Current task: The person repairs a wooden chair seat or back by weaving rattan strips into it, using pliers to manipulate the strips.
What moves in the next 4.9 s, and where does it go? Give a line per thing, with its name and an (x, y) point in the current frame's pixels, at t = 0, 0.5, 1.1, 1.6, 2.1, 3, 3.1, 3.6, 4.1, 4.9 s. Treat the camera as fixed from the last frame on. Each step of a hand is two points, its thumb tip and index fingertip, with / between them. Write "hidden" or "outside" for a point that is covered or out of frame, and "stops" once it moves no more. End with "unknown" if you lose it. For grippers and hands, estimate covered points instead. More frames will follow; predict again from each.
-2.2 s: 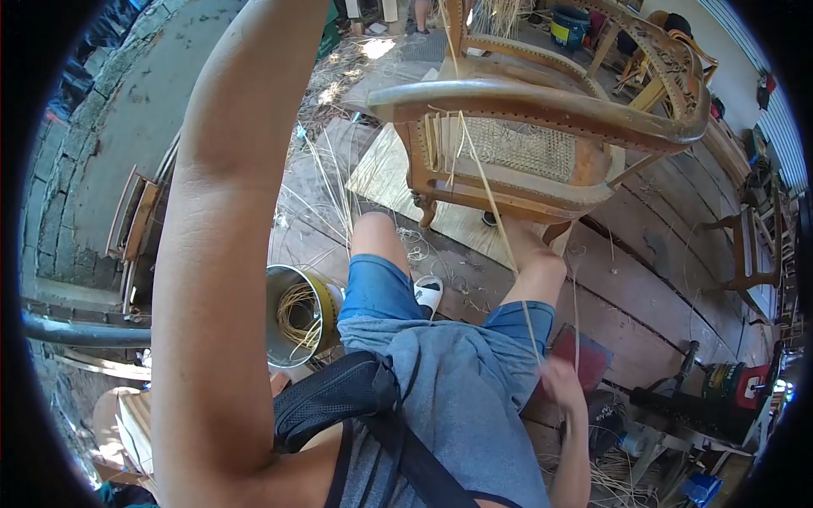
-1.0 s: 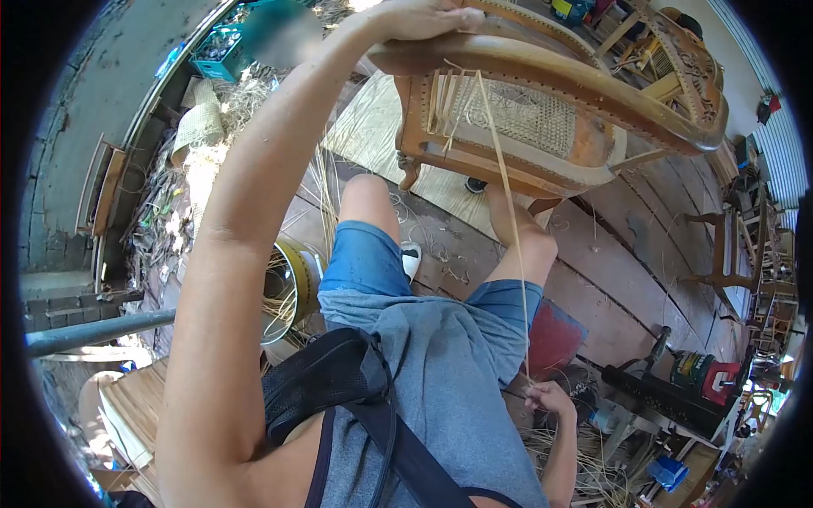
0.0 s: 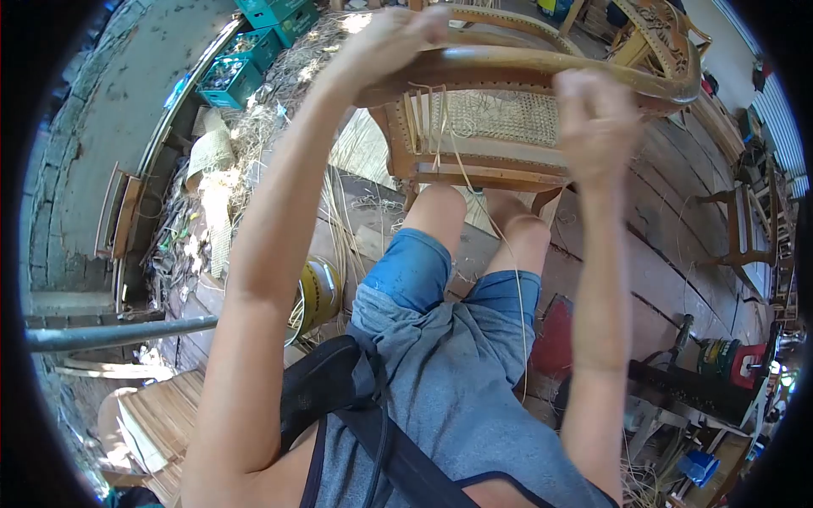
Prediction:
long rattan strip: (489, 218) (448, 181) (436, 195) (449, 190) (454, 197) (425, 124) (430, 128) (442, 154) (433, 148) (446, 145)
left hand: (439, 21)/(424, 36) (459, 35)/(427, 59) (466, 30)/(437, 52) (446, 14)/(432, 50) (470, 27)/(443, 49) (436, 101)/(425, 102) (438, 101)/(427, 103) (442, 137)/(443, 144) (429, 147)/(427, 153) (457, 149)/(455, 159)
right hand: (558, 76)/(560, 81) (454, 176)/(442, 173) (452, 167)/(440, 171) (444, 106)/(439, 114) (453, 105)/(451, 108) (443, 110)/(438, 107) (447, 115)/(442, 111) (448, 170)/(444, 166) (436, 157)/(432, 176) (451, 106)/(451, 113)

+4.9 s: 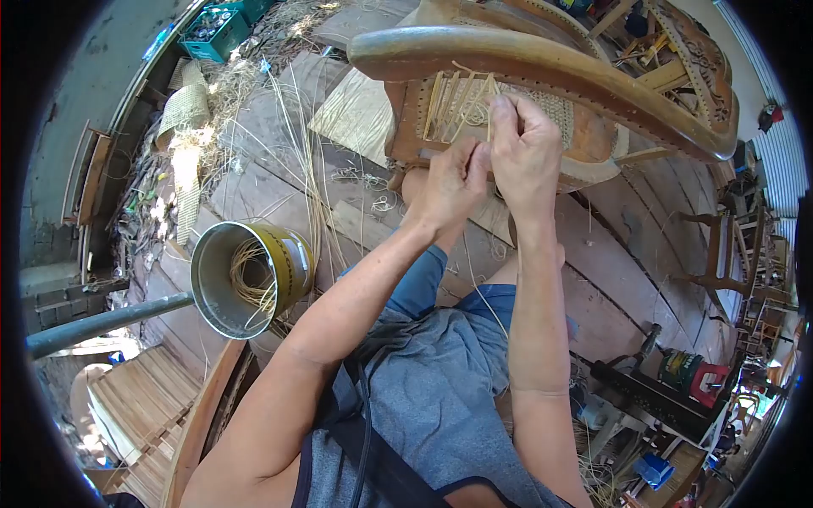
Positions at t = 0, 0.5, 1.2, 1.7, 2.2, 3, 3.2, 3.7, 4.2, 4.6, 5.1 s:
long rattan strip: (488, 150) (469, 155) (467, 263) (552, 411) (610, 350) (471, 262) (421, 293) (405, 348) (410, 355) (413, 353) (402, 335)
left hand: (484, 148)/(478, 158) (475, 157)/(479, 148) (468, 295)/(473, 300) (278, 292)/(281, 311) (167, 220)/(155, 202) (290, 371)/(294, 375) (297, 367)/(293, 364) (433, 155)/(433, 165) (440, 147)/(442, 158) (441, 141)/(444, 154) (409, 165)/(414, 187)
right hand: (500, 102)/(494, 109) (494, 78)/(484, 86) (551, 309)/(533, 309) (683, 399)/(682, 397) (690, 349)/(688, 343) (592, 179)/(584, 173) (529, 165)/(522, 156) (440, 171)/(431, 165) (436, 174)/(432, 172) (440, 162)/(432, 158) (486, 110)/(485, 123)

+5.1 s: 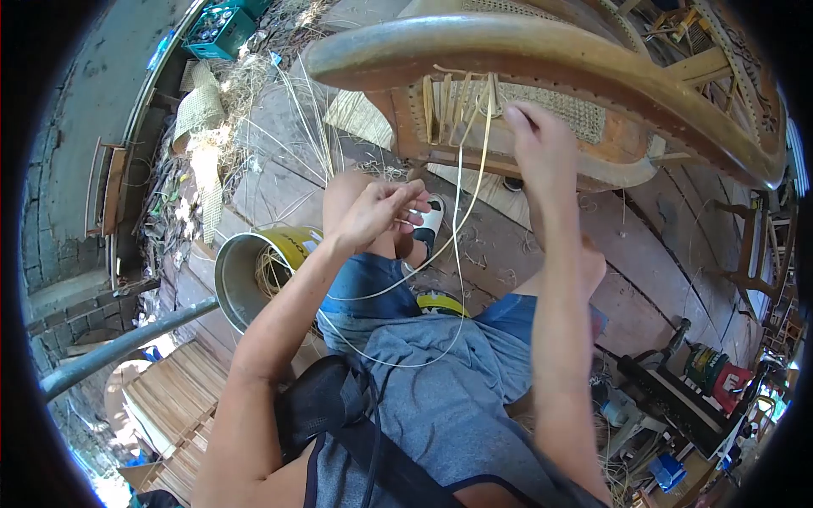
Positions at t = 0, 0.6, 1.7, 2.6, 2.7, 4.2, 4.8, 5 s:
long rattan strip: (413, 364) (473, 209) (417, 253) (431, 229) (446, 216) (482, 122) (461, 132) (443, 139)
left hand: (419, 181)/(427, 201) (416, 288)/(428, 239) (306, 372)/(315, 362) (376, 374)/(392, 355) (388, 345)/(410, 321) (455, 155)/(462, 159) (461, 172)/(452, 155) (459, 189)/(448, 156)
right hand: (503, 114)/(504, 126) (556, 13)/(547, 26) outside/(559, 5) (540, 21)/(533, 35) outside/(576, 7) (471, 80)/(471, 77) (446, 90)/(446, 81) (462, 70)/(450, 78)

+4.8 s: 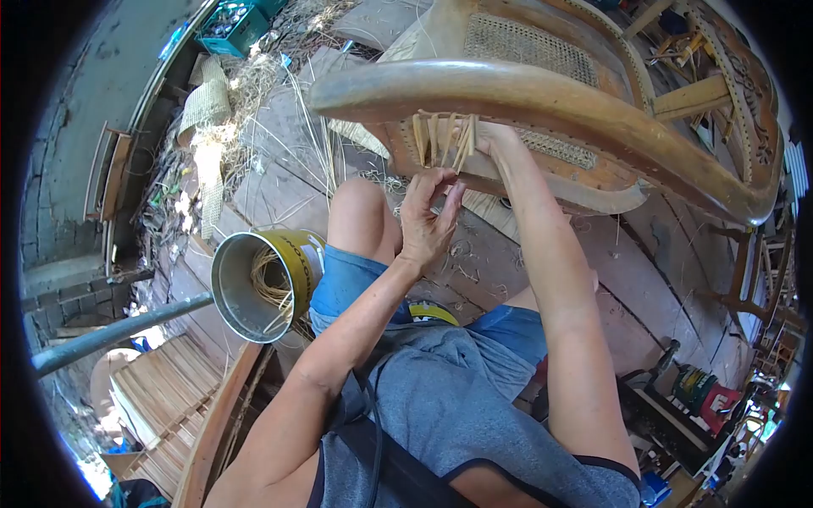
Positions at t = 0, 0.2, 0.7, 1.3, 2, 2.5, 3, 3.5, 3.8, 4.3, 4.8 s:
long rattan strip: (462, 150) (445, 156) (445, 160) (465, 132) (448, 158) (451, 156) (450, 151) (515, 88) (569, 42) (595, 0) hidden
left hand: (460, 189)/(453, 172) (457, 205)/(449, 173) (472, 223)/(443, 176) (453, 151)/(464, 191) (444, 202)/(441, 219) (440, 192)/(432, 207) (444, 183)/(440, 204) (361, 157)/(372, 164) (532, 37)/(534, 37) unknown
right hand: (451, 108)/(452, 100) (468, 90)/(456, 96) (466, 93)/(457, 92) (453, 98)/(447, 95) (449, 107)/(449, 103) (449, 95)/(448, 94) (454, 104)/(452, 103) (498, 64)/(492, 58) (578, 66)/(564, 54) (652, 279)/(639, 284) unknown

